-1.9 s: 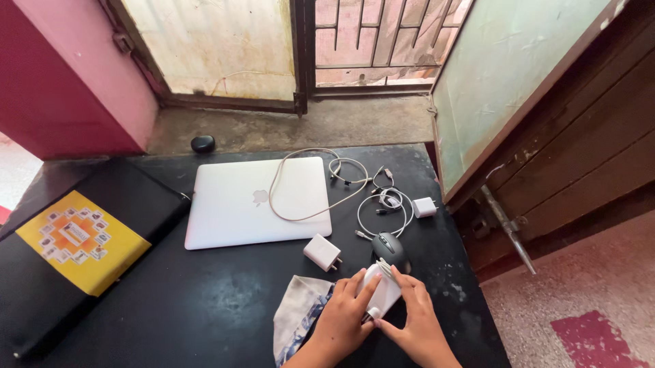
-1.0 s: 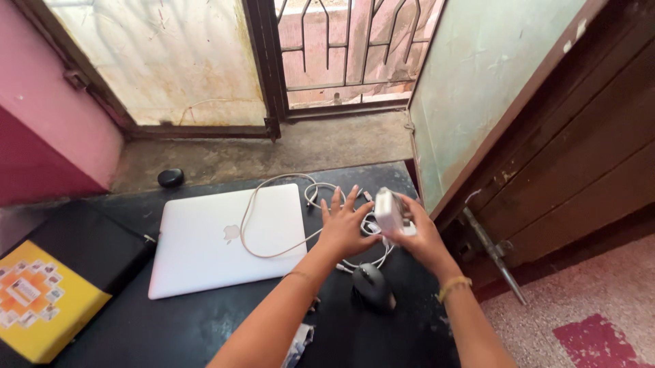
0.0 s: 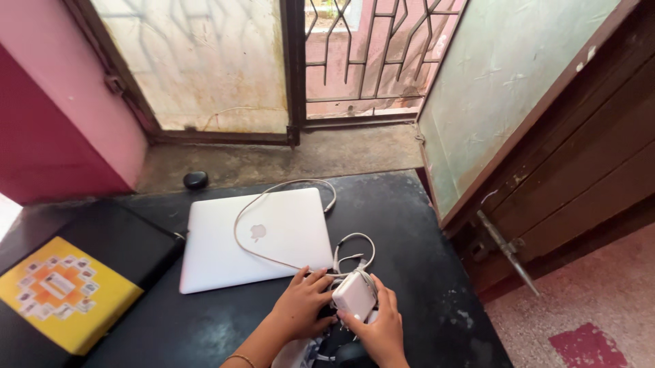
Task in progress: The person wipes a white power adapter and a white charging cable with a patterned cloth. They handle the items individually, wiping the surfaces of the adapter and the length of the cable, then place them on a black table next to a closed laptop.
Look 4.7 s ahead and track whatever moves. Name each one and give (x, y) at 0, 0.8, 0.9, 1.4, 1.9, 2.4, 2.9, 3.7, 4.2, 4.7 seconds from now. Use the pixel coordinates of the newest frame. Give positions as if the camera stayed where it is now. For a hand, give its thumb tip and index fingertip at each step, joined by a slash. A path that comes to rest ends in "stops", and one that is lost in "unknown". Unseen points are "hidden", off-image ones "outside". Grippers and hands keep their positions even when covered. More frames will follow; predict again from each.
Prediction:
large white power adapter with wrapped cord: (355, 295) (339, 249) (344, 240) (314, 318) (354, 262) (342, 289) (325, 291) (331, 309) (375, 242) (399, 214)
long white charging cable: (251, 250) (250, 257) (250, 257) (257, 268) (252, 280) (260, 268) stops
black computer mouse: (348, 354) outside outside hidden hidden hidden (284, 355) stops
small white USB charger: hidden (298, 341) (301, 339) (293, 302) hidden hidden hidden hidden (283, 312) (283, 312)
pinkish-white rectangular wall charger: (334, 284) (334, 284) (334, 284) (211, 313) stops
thin coiled white cable: (338, 274) (259, 313) (263, 313) (250, 303) (245, 307) (252, 307) stops
left hand: (333, 321)/(339, 291) (296, 361)/(303, 339) outside/(309, 343) (294, 353)/(300, 305) (316, 341)/(302, 282) (326, 298)/(314, 249) (293, 264)/(323, 260) (317, 255)/(340, 269) (321, 256)/(330, 257) (318, 276)/(322, 274)
right hand: (340, 313)/(373, 275) (332, 261)/(354, 231) (340, 255)/(355, 226) (311, 345)/(325, 293) (347, 286)/(366, 240) (353, 311)/(333, 260) (335, 315)/(322, 262) (342, 333)/(324, 289) (377, 259)/(377, 221) (405, 233)/(397, 195)

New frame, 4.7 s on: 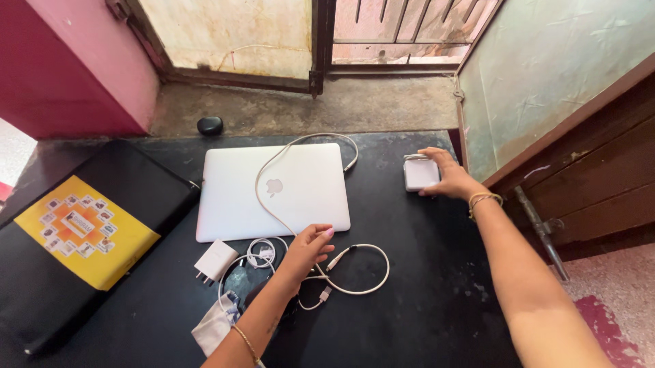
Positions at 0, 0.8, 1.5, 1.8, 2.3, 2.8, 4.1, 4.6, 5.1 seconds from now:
long white charging cable: (287, 226) (275, 237) (232, 302) outside (82, 329) outside (135, 287) (183, 292) (141, 287)
white and blue patterned cloth: (217, 325) (217, 325) (217, 325) (217, 325) (220, 344) (256, 288) (214, 350) (204, 338) (198, 338)
left hand: (330, 231)/(332, 228) (304, 260)/(316, 241) (302, 289)/(300, 272) (272, 281)/(289, 283) (176, 295)/(194, 290) (142, 290)/(173, 269) (203, 311)/(221, 313) (180, 320)/(214, 307) (173, 313)/(213, 306)
right hand: (423, 194)/(420, 152) (370, 183)/(359, 157) (343, 238)/(335, 232) (276, 358)/(255, 348) outside (250, 313)/(250, 306) (192, 367)/(179, 361) outside/(183, 361) outside/(171, 354)

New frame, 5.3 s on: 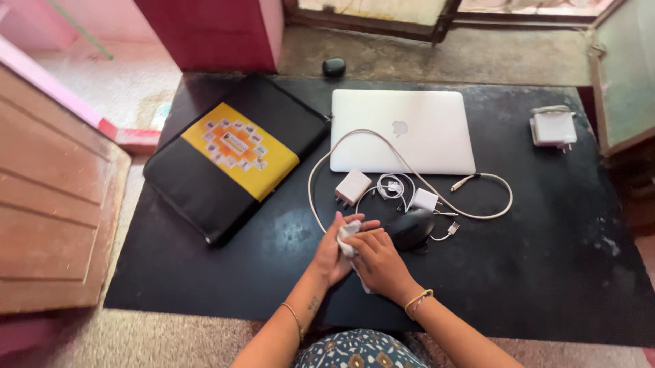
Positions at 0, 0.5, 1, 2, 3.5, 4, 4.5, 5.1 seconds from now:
long white charging cable: (387, 142) (382, 150) (389, 150) (405, 165) (465, 226) (488, 232) (484, 204) (492, 206)
white and blue patterned cloth: (349, 239) (351, 242) (350, 246) (362, 209) (368, 218) (398, 212) (393, 258) (390, 241)
left hand: (334, 213)/(361, 218) (338, 215)/(364, 222) (343, 220)/(362, 222) (365, 230)/(363, 230) (360, 220)/(362, 217) (354, 213)/(357, 212) (386, 230)/(383, 231) (389, 231)/(386, 232)
right hand: (352, 258)/(347, 241) (352, 247)/(351, 238) (348, 255)/(346, 242) (360, 208)/(357, 206) (378, 225)/(362, 192) (429, 205)/(419, 181) (392, 215)/(397, 220) (399, 205)/(402, 215)

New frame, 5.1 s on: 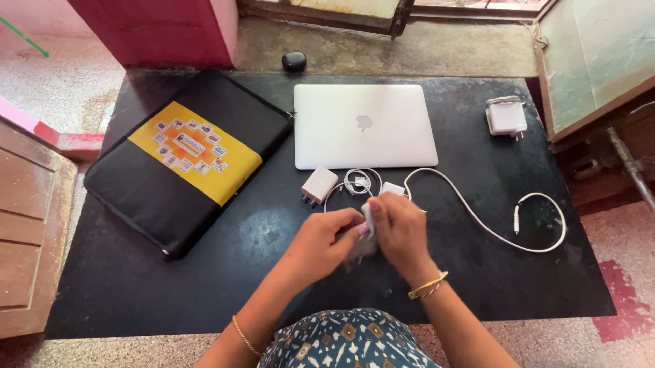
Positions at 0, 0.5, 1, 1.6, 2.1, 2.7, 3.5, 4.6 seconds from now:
long white charging cable: (461, 196) (473, 223) (475, 206) (487, 214) (480, 223) (467, 209) (477, 228) (465, 228)
white and blue patterned cloth: (363, 237) (395, 224) (381, 225) (362, 240) (379, 217) (394, 209) (420, 201) (397, 196)
left hand: (362, 227)/(359, 228) (333, 209)/(337, 214) (346, 214)/(347, 216) (362, 221)/(359, 223) (335, 202)/(334, 203) (286, 180)/(292, 183) (287, 180)/(294, 185) (281, 190)/(286, 195)
right hand: (371, 200)/(375, 209) (415, 181)/(412, 197) (394, 186)/(392, 195) (370, 193)/(376, 204) (394, 181)/(396, 195) (411, 171)/(412, 186) (456, 160)/(434, 173) (418, 174)/(415, 172)

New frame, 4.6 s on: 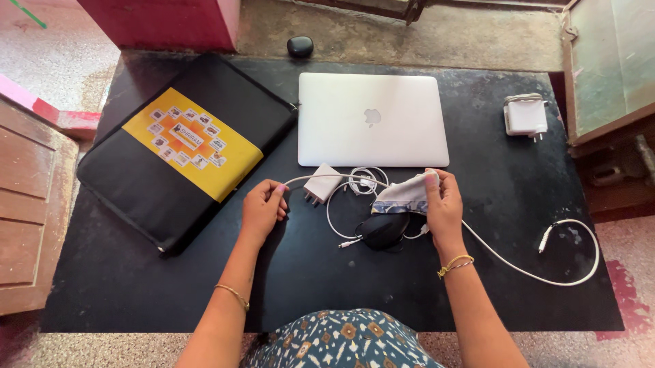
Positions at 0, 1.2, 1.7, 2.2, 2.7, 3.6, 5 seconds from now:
long white charging cable: (476, 235) (479, 239) (474, 227) (469, 194) (468, 212) (474, 220) (469, 223)
white and blue patterned cloth: (404, 196) (401, 199) (396, 193) (328, 174) (350, 179) (359, 186) (375, 195)
left hand: (282, 186)/(287, 191) (278, 186)/(283, 186) (284, 187)/(286, 188) (313, 178)/(317, 178) (307, 160)/(311, 162) (305, 164)/(304, 166) (286, 162)/(286, 164)
right hand: (428, 175)/(426, 172) (418, 192)/(423, 182) (420, 179)/(417, 166) (347, 156)/(343, 141) (342, 164)/(351, 159) (357, 164)/(359, 160) (368, 166)/(371, 161)

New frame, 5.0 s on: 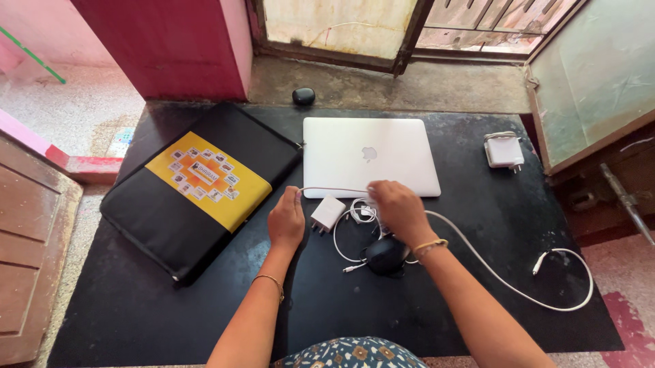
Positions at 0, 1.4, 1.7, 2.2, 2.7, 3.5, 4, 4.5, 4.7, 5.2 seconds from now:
long white charging cable: (466, 241) (467, 254) (462, 246) (468, 248) (471, 243) (466, 272) (458, 253) (468, 250) (469, 249) (482, 249)
white and blue patterned cloth: (380, 220) (385, 223) (371, 224) (354, 225) (350, 233) (384, 217) (360, 213) (385, 230) (399, 227) (361, 231)
left hand: (298, 193)/(297, 195) (302, 193)/(301, 197) (302, 193)/(301, 196) (304, 196)/(303, 199) (308, 197)/(306, 201) (285, 186)/(289, 193) (301, 189)/(304, 195) (317, 200)/(318, 207) (295, 201)/(299, 210) (341, 219)/(340, 222)
right hand: (372, 193)/(374, 190) (393, 214)/(394, 204) (375, 212)/(372, 199) (351, 209)/(347, 194) (349, 213)/(349, 208) (388, 199)/(387, 191) (360, 191)/(356, 183) (388, 204)/(388, 200) (401, 203)/(401, 200) (358, 211)/(353, 204)

